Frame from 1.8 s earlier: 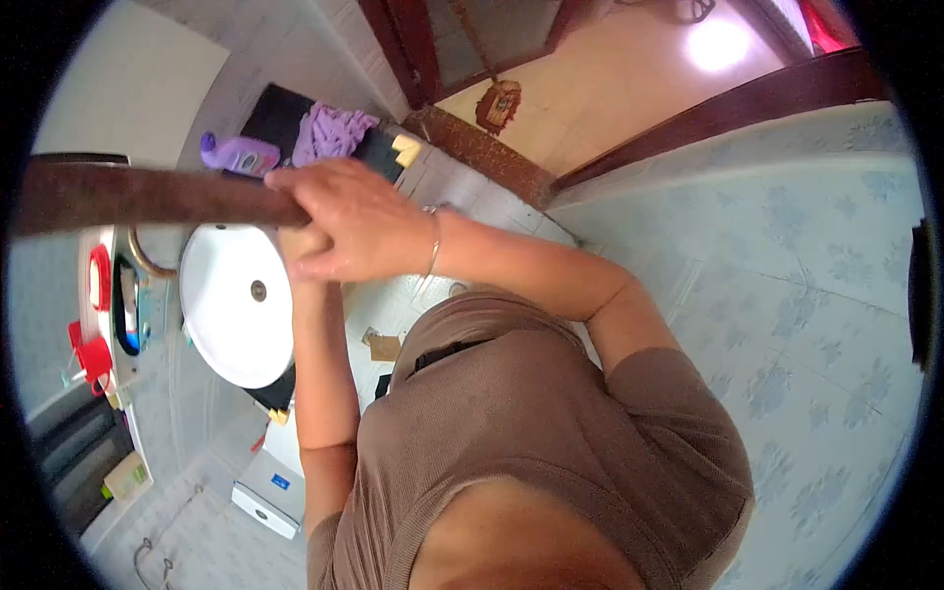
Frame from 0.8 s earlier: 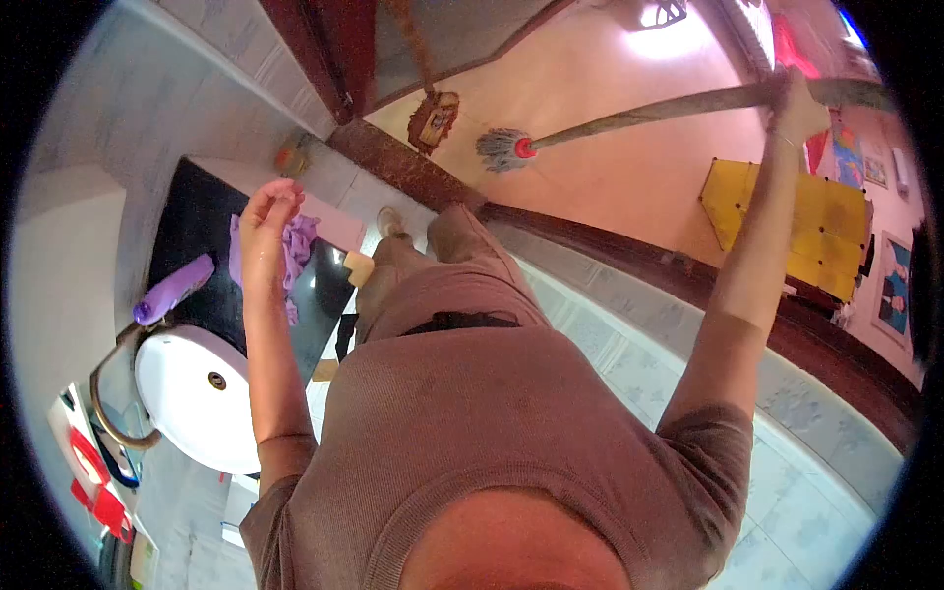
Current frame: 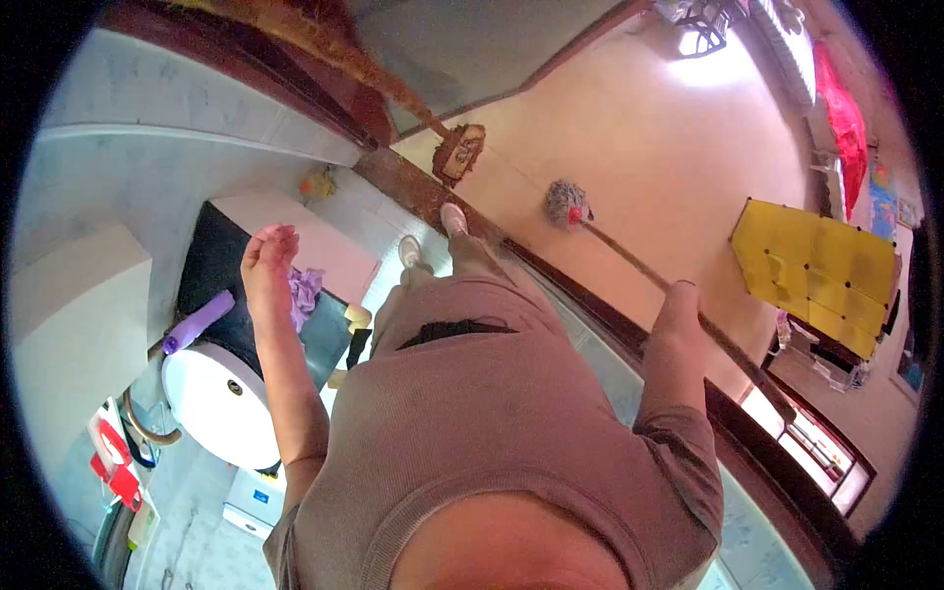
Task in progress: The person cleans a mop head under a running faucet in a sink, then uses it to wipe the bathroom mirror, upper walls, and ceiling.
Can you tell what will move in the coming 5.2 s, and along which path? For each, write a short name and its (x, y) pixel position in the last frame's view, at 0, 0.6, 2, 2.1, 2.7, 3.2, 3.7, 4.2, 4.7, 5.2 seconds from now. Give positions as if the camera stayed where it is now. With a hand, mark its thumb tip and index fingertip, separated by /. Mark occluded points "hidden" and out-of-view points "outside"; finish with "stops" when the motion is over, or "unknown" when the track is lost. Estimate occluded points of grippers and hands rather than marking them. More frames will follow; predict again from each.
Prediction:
grey string mop with wooden handle: (652, 276) (630, 280) (537, 228) stops
red-bristled mop with wooden block head and branch handle: (361, 66) (369, 76) (317, 359) (322, 395) (320, 510) (295, 530) (293, 556) (289, 583) (255, 570) (247, 555)
left hand: (273, 229)/(276, 224) (339, 80)/(313, 70) (209, 552)/(236, 523) (243, 585)/(263, 558) outside outside/(285, 589) outside outside outside outside
right hand: (668, 296)/(675, 299) (645, 279)/(646, 281) (450, 205)/(442, 217) (445, 216)/(439, 227) (388, 326)/(380, 331) (304, 461)/(302, 464) (279, 518)/(277, 518) (265, 548)/(259, 546) (227, 531)/(229, 531) (226, 498)/(228, 503)

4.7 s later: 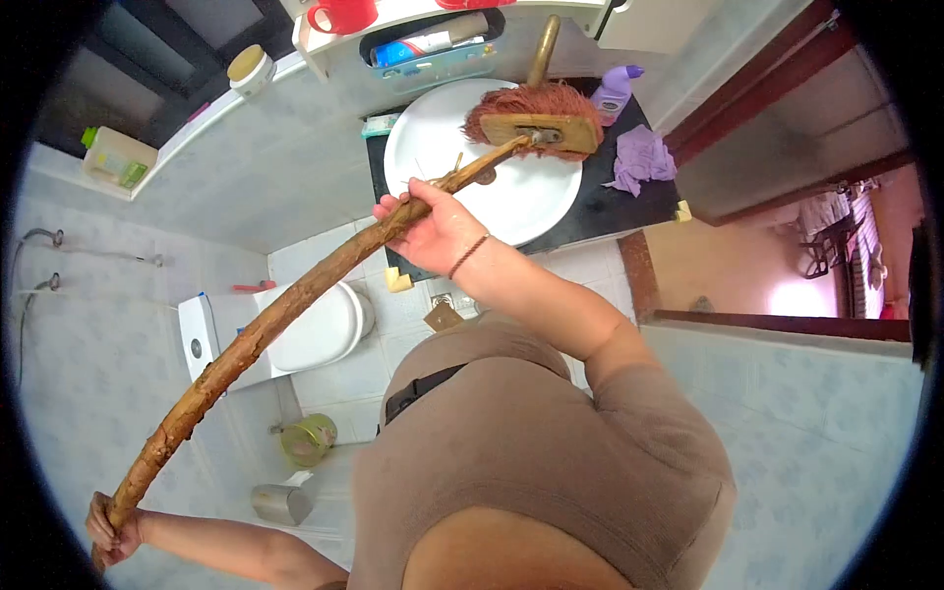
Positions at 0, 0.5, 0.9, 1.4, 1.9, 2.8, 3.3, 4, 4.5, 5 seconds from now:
red-bristled mop with wooden block head and branch handle: (307, 291) (328, 262) (354, 284) (362, 296) (351, 316) (374, 312) (359, 310) (377, 314) (370, 320) (362, 317)
right hand: (412, 179)/(403, 189) (410, 189)/(399, 197) (533, 147)/(525, 155) (560, 99)/(557, 98) (529, 143)/(530, 135) (505, 136)/(505, 144) (506, 123)/(496, 131) (519, 106)/(511, 118) (503, 111)/(504, 118) (503, 118)/(502, 126)

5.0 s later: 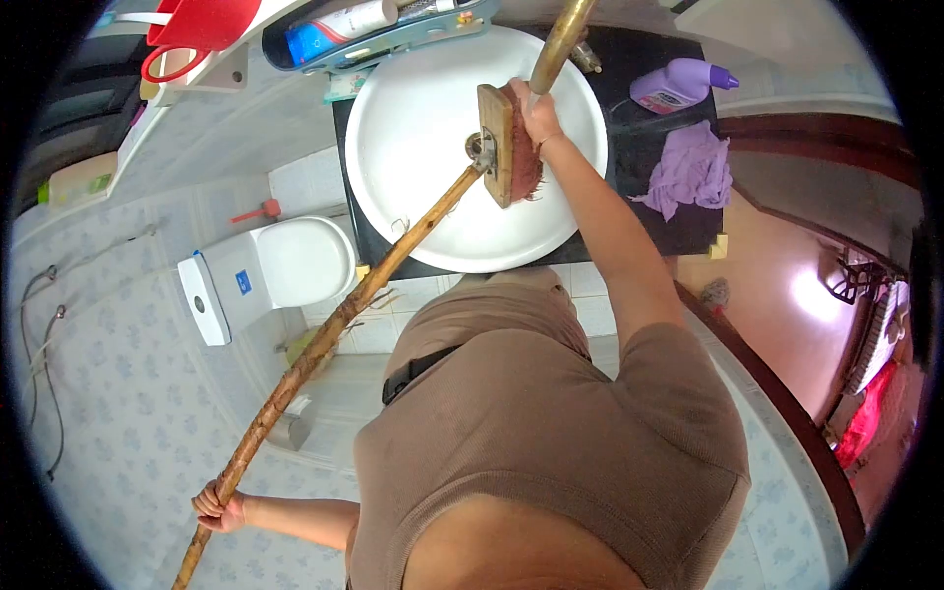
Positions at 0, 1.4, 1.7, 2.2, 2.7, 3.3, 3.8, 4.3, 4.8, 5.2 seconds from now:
red-bristled mop with wooden block head and branch handle: (333, 327) (315, 327) (314, 323) (310, 308) (319, 308) (324, 314) (323, 317) (321, 296) (322, 296) (323, 310)
left hand: (199, 515)/(209, 513) (186, 486)/(202, 494) (184, 492)/(189, 485) (192, 477)/(189, 466) (186, 443)/(203, 452) (191, 441)/(208, 450) (194, 441)/(210, 450) (199, 418)/(211, 427) (193, 420)/(206, 429) (189, 445)/(205, 449)
right hand: (510, 84)/(511, 89) (467, 90)/(478, 93) (477, 96)/(487, 93) (524, 133)/(530, 135) (527, 101)/(513, 95) (511, 76)/(493, 89) (505, 89)/(488, 95) (502, 102)/(496, 113) (508, 93)/(495, 102) (527, 90)/(506, 103)

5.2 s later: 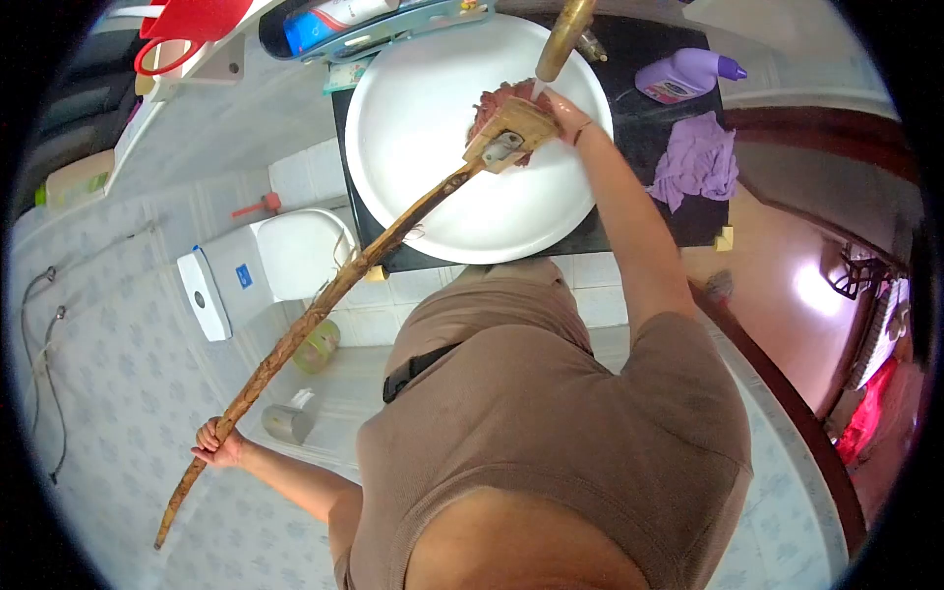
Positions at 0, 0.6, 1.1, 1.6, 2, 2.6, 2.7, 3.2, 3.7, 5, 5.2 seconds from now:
red-bristled mop with wooden block head and branch handle: (325, 302) (313, 315) (317, 317) (317, 311) (325, 324) (333, 327) (335, 325) (326, 327) (310, 306) (308, 323) (322, 329)
left hand: (190, 443)/(207, 447) (170, 449)/(179, 445) (174, 437)/(190, 447) (179, 492)/(188, 486) (189, 497)/(197, 490) (207, 497)/(213, 490) (210, 498)/(215, 491) (206, 498)/(213, 490) (196, 454)/(202, 442) (181, 545)/(180, 531) (199, 561)/(194, 544)
right hand: (531, 77)/(510, 91) (510, 123)/(512, 112) (488, 120)/(503, 119) (520, 62)/(496, 77) (518, 66)/(505, 75) (529, 72)/(511, 85) (544, 89)/(513, 97) (524, 58)/(506, 73) (526, 47)/(516, 56) (502, 90)/(486, 97) (526, 80)/(498, 85)

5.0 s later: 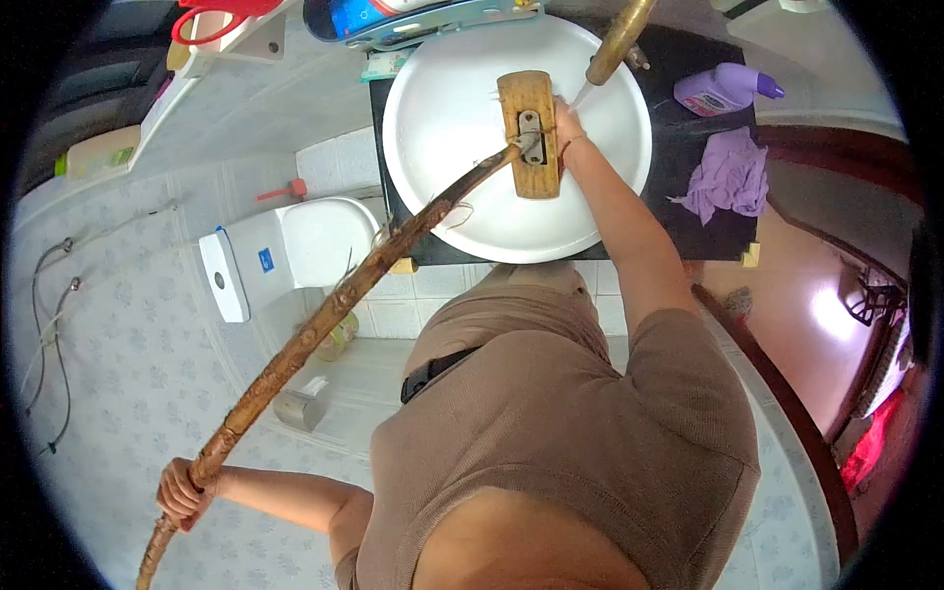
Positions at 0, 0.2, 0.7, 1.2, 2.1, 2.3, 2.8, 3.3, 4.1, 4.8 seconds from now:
red-bristled mop with wooden block head and branch handle: (333, 310) (348, 317) (331, 308) (337, 323) (356, 323) (365, 333) (395, 349) (356, 326) (366, 325) (354, 322)
left hand: (183, 526)/(183, 511) (200, 544)/(196, 526) (158, 479)/(172, 483) (163, 485)/(177, 485) (184, 569)/(185, 555) outside/(191, 579) outside (184, 556)/(200, 555) (204, 540)/(215, 534) (198, 479)/(211, 484)
right hand: (543, 90)/(526, 96) (567, 82)/(539, 85) (570, 82)/(541, 80) (562, 98)/(560, 108) (511, 119)/(524, 132) (517, 113)/(531, 122) (511, 77)/(506, 93) (547, 62)/(529, 76) (569, 104)/(549, 109) (549, 105)/(542, 126)

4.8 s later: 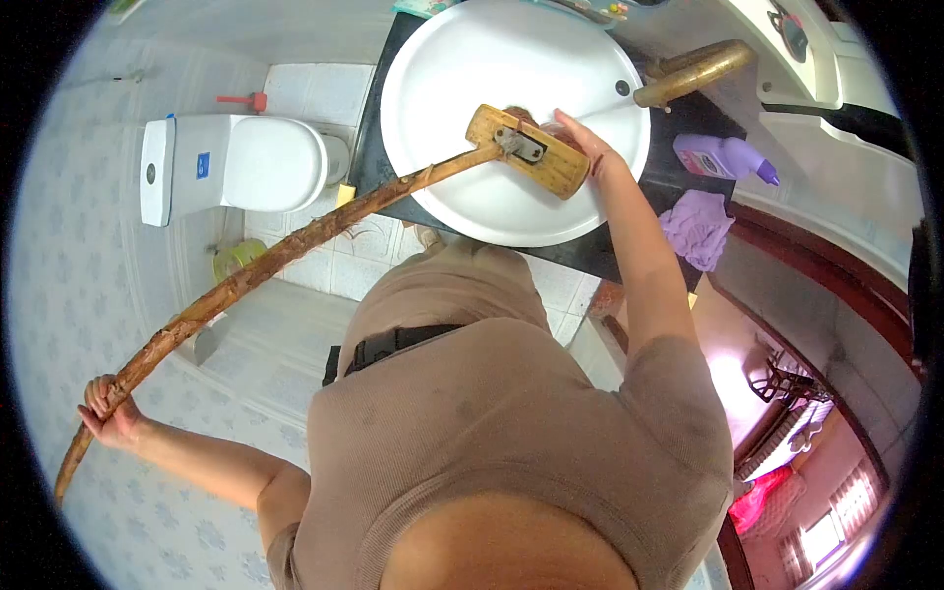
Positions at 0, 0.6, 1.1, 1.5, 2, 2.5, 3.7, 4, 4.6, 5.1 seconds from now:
red-bristled mop with wooden block head and branch handle: (283, 252) (286, 252) (341, 297) (316, 273) (321, 283) (323, 272) (299, 248) (297, 253) (295, 204) (287, 216)
left hand: (82, 402)/(95, 411) (93, 490)/(92, 472) (144, 564)/(140, 547) unknown
right hand: (563, 105)/(544, 120) (561, 73)/(527, 71) (604, 79)/(557, 72) (586, 86)/(566, 89) (565, 116)/(566, 123) (533, 133)/(531, 144) (629, 126)/(632, 132) (646, 92)/(650, 92) (603, 100)/(584, 92) (569, 50)/(528, 49)

